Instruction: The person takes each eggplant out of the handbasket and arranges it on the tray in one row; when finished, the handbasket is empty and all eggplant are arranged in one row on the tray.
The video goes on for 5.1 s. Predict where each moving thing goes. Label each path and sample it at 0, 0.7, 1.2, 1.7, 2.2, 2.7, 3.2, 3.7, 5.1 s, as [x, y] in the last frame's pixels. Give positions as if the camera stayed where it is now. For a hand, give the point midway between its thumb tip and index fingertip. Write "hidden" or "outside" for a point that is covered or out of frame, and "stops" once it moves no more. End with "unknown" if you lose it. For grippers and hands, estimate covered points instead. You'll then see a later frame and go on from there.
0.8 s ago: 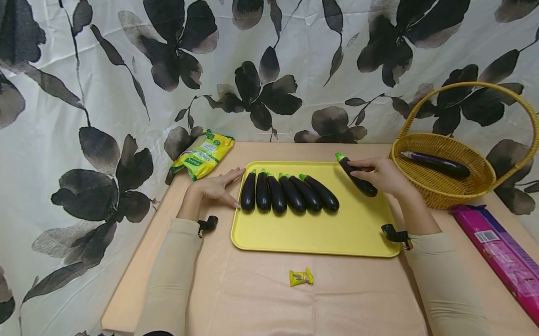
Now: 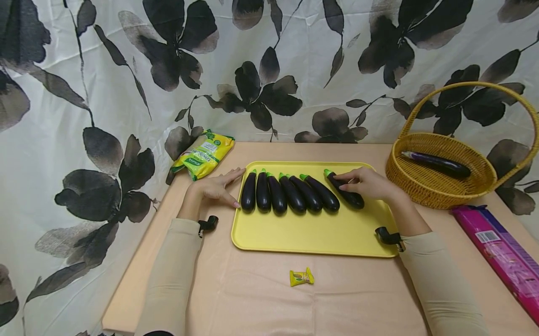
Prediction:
right hand: [337, 183] [335, 185] [336, 187] [336, 186] [367, 150] [406, 132] [431, 138] [432, 153] unknown

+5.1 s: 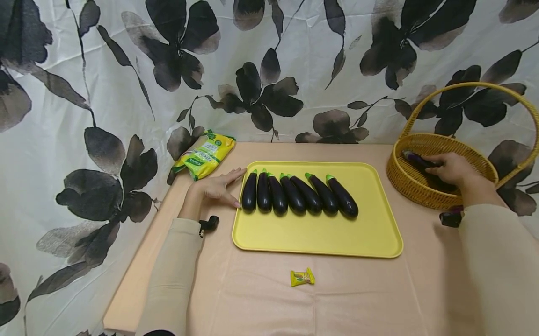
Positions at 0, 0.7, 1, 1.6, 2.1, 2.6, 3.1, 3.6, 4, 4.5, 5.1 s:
long purple eggplant with pale stem: hidden [423, 155] [410, 152] [389, 160] [381, 168] [374, 176] [366, 186] [361, 191] [357, 193] stops

